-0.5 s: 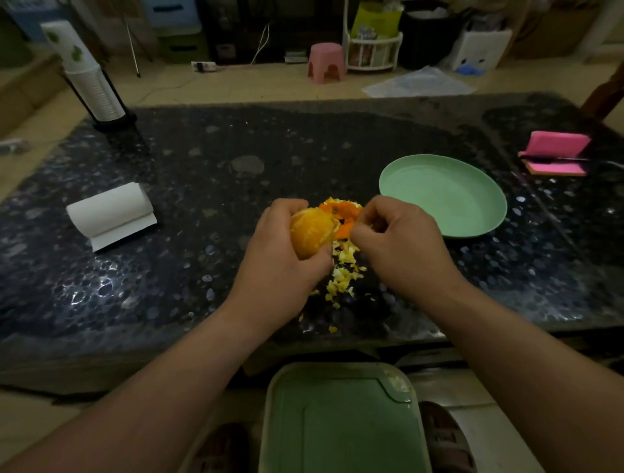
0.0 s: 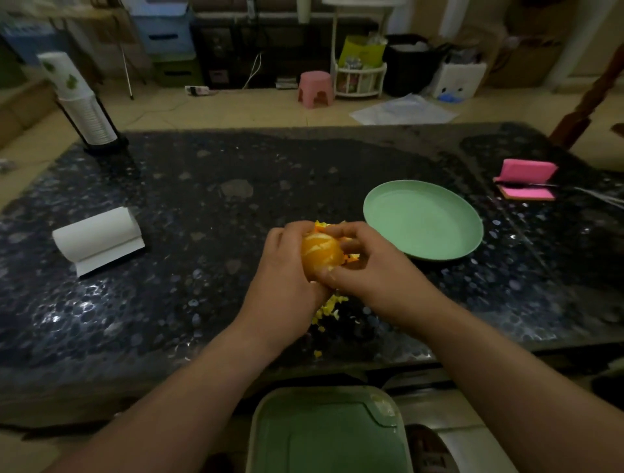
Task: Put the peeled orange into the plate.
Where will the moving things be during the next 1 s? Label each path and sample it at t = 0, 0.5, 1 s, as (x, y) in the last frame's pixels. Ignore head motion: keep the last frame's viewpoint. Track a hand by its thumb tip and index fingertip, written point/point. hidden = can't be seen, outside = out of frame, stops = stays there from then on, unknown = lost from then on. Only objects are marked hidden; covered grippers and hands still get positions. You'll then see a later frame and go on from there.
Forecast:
peeled orange: (322, 255) (413, 233) (419, 213)
left hand: (329, 283)/(317, 225) (389, 262)/(384, 204) (355, 237)/(354, 211)
right hand: (320, 272)/(325, 233) (404, 240)/(413, 216) (408, 220)/(420, 199)

